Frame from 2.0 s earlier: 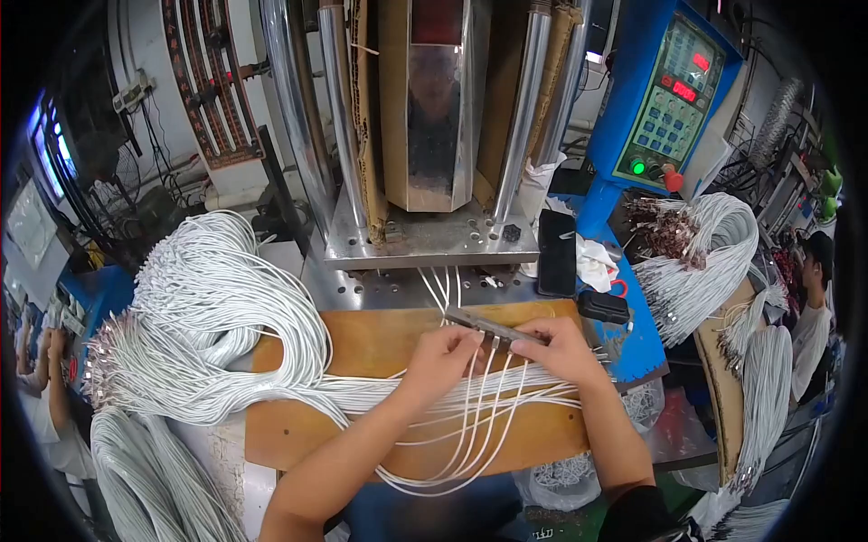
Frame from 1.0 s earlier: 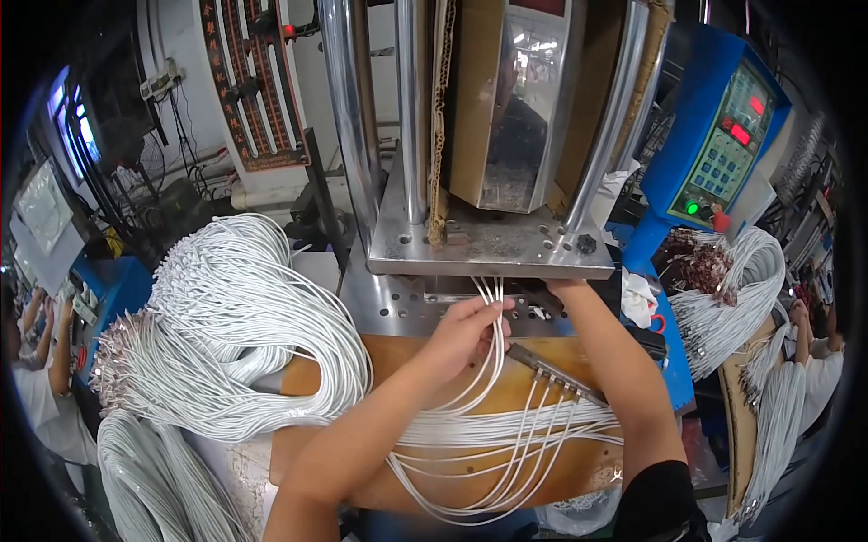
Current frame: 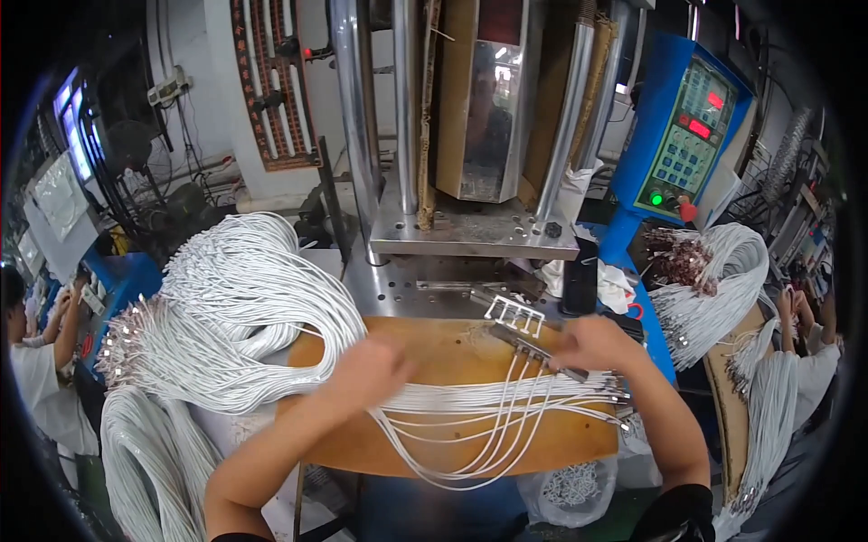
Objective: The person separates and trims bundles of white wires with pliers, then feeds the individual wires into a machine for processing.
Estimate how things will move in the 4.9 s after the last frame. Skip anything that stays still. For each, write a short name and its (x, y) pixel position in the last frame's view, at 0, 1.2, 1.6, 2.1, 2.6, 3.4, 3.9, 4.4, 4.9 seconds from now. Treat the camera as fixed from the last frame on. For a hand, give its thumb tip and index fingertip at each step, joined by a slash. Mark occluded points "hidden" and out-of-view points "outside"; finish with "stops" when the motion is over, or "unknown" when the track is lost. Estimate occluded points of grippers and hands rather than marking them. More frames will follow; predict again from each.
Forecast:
bunch of four white wires: (513, 420) (479, 341) (476, 338) stops
long bundle of white wires: (475, 398) (475, 398) (475, 398) (475, 398) (475, 398) (475, 398) (475, 398) (526, 400) (537, 393)
left hand: (403, 357)/(391, 344) (476, 289)/(471, 281) (451, 274)/(455, 257) (441, 280)/(442, 265) (428, 362)/(429, 330) (368, 465)/(385, 440) (526, 446)/(535, 414) (450, 416)/(443, 387) (450, 391)/(446, 393)
right hand: (554, 341)/(568, 336) (513, 258)/(511, 247) (478, 277)/(475, 263) (489, 275)/(485, 265) (511, 360)/(508, 324) (554, 466)/(545, 426) (510, 336)/(515, 303) (628, 400)/(634, 378) (523, 404)/(526, 377)

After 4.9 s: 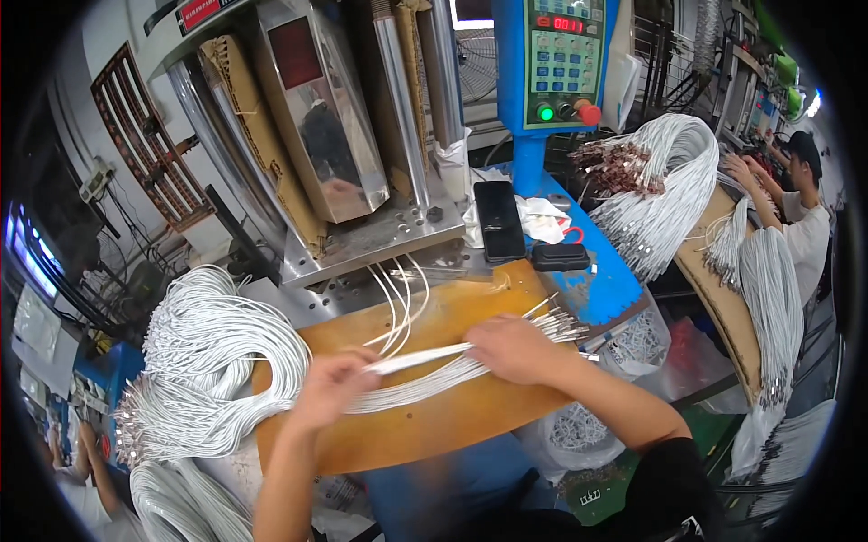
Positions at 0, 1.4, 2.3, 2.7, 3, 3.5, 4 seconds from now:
metal jig bar: hidden (448, 278) (454, 303) (433, 307) (444, 301) (447, 312) (447, 314)
bunch of four white wires: (420, 356) (439, 392) (451, 391) (449, 397) (456, 389) stops
left hand: (385, 379)/(385, 381) (455, 318)/(466, 325) (467, 333)/(469, 338) (464, 332)/(464, 346) (445, 323)/(454, 331) (455, 333)/(463, 346) (441, 334)/(449, 347)
right hand: (475, 368)/(471, 340) (482, 286)/(473, 275) (476, 304)/(465, 307) (471, 310)/(462, 308) (475, 318)/(472, 314) (473, 329)/(471, 321) (477, 332)/(472, 318)

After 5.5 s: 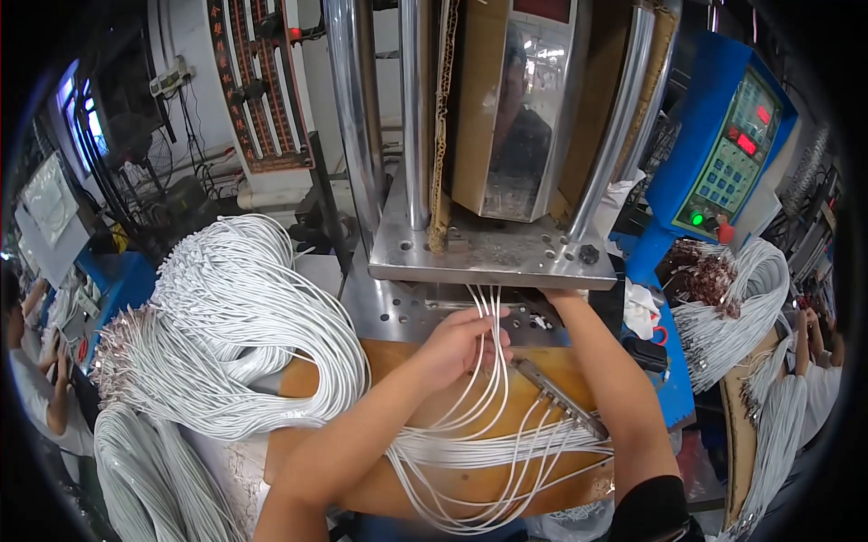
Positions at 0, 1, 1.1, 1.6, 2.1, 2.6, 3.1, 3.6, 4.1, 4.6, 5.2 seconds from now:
metal jig bar: (560, 397) (560, 397) (560, 397) (542, 363) hidden hidden hidden hidden hidden hidden hidden
bunch of four white wires: (529, 467) (529, 467) (529, 467) (540, 428) (489, 373) (493, 369) (499, 365) stops
white plastic runner: hidden (535, 346) (559, 367) hidden hidden hidden hidden hidden hidden hidden hidden
left hand: (492, 318)/(508, 314) (424, 391)/(411, 381) (417, 394)/(407, 381) (552, 462)/(557, 428) (507, 320)/(493, 319) (478, 305)/(475, 276) (471, 289)/(478, 267) (456, 292)/(468, 266) (365, 495)/(377, 468) (368, 493)/(384, 463) (397, 489)/(395, 436)
right hand: (528, 271)/(528, 259) (556, 342)/(560, 336) (580, 352)/(580, 346) (586, 382)/(590, 374) (531, 254)/(528, 247) (507, 289)/(503, 276) (495, 287)/(494, 274) (502, 285)/(499, 264) (561, 496)/(566, 450) (559, 493)/(566, 449) (557, 490)/(559, 442)

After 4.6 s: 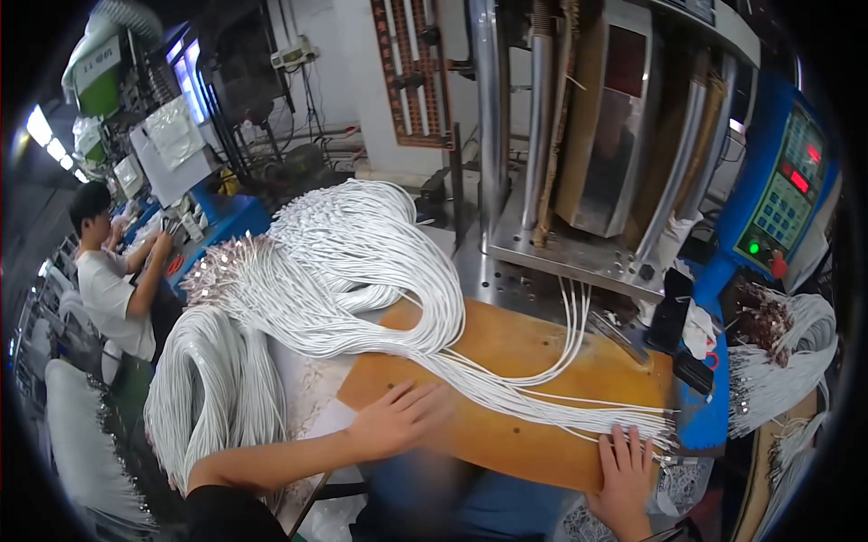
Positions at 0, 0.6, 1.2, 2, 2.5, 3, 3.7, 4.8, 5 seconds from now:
metal jig bar: (618, 339) (618, 339) (618, 339) (618, 339) (618, 339) (618, 339) (618, 339) (597, 340) (595, 338)
bunch of four white wires: hidden hidden hidden (570, 380) (576, 371) (562, 433) (562, 418) stops
long bundle of white wires: (532, 406) (532, 406) (561, 381) (602, 391) stops
left hand: (423, 434)/(449, 407) (455, 429)/(470, 379) (512, 363)/(513, 322) (521, 371)/(515, 370) (509, 366)/(510, 376) (605, 408)/(603, 421) (611, 372)/(609, 388) (597, 385)/(596, 389) (605, 382)/(602, 389)
right hand: (586, 487)/(607, 441) (587, 479)/(603, 428) (647, 414)/(656, 400) (600, 404)/(602, 399) (614, 411)/(621, 406) (611, 404)/(605, 374) (615, 360)/(605, 348) stops

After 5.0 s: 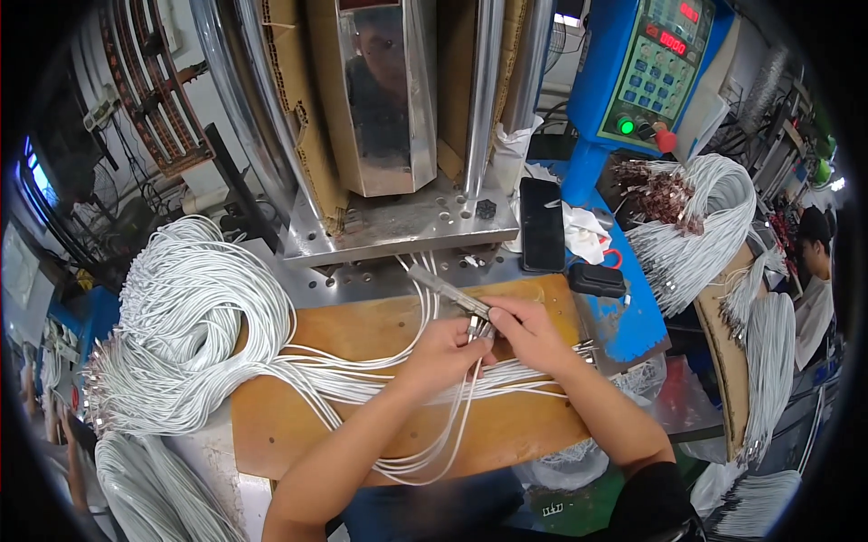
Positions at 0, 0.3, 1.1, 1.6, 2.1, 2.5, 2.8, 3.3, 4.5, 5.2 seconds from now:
metal jig bar: (457, 295) (453, 303) (468, 296) (480, 310) (506, 345) (506, 345) (506, 345) (506, 345) hidden hidden
metal jig bar: hidden hidden hidden hidden hidden hidden (444, 247) (470, 283) (489, 281) (489, 281)
bunch of four white wires: (426, 312) (426, 312) (426, 312) (426, 312) (428, 303) (417, 306) (424, 331) hidden hidden hidden
bunch of four white wires: (458, 406) (459, 405) (460, 403) (463, 401) (467, 423) (467, 423) (467, 423) (467, 423) (431, 314) (412, 311)
white plastic runner: hidden hidden hidden hidden hidden hidden (439, 244) (471, 279) stops
left hand: (491, 340)/(492, 348) (483, 337)/(481, 352) (448, 317)/(446, 332) (450, 312)/(456, 321) (433, 270)/(443, 262) (424, 256)/(441, 254) (445, 326)/(464, 333) (209, 283)/(216, 313) (411, 267)/(404, 255) (392, 327)/(381, 296)
right hand: (494, 313)/(477, 303) (492, 317)/(477, 308) (492, 327)/(490, 314) (495, 322)/(498, 319) (459, 220)/(462, 211) (469, 186)/(465, 175) (458, 237)/(469, 236) (499, 294)/(516, 284) (459, 214)/(457, 200) (462, 299)/(445, 268)

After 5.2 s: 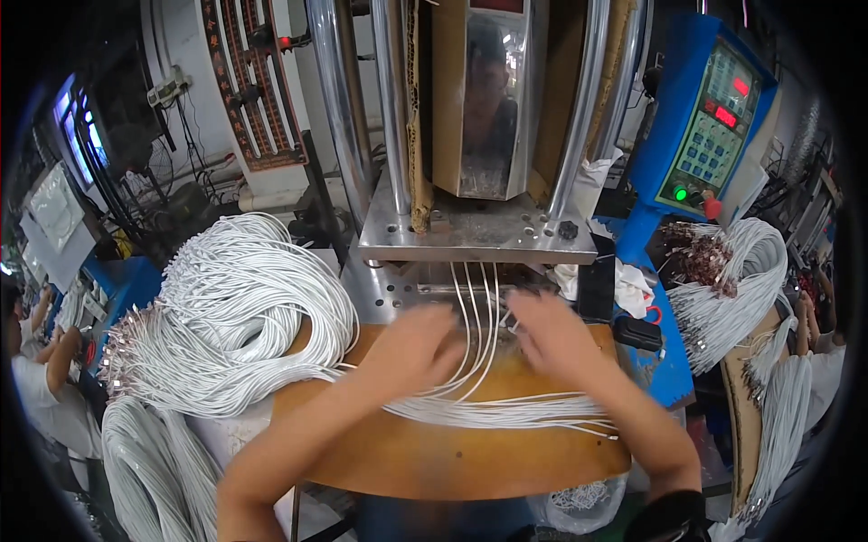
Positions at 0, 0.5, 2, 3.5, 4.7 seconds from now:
metal jig bar: (553, 323) (553, 323) (553, 323) (532, 337) (533, 342)
bunch of four white wires: hidden hidden (520, 402) (495, 438) (488, 443)
left hand: (457, 353)/(451, 323) (365, 483)/(378, 453) (475, 408)/(470, 403) (543, 386)/(539, 395) (533, 394)/(525, 406)
right hand: (524, 336)/(513, 305) (569, 481)/(560, 446) (560, 414)/(567, 395) (553, 360)/(538, 356) (552, 357)/(538, 353)

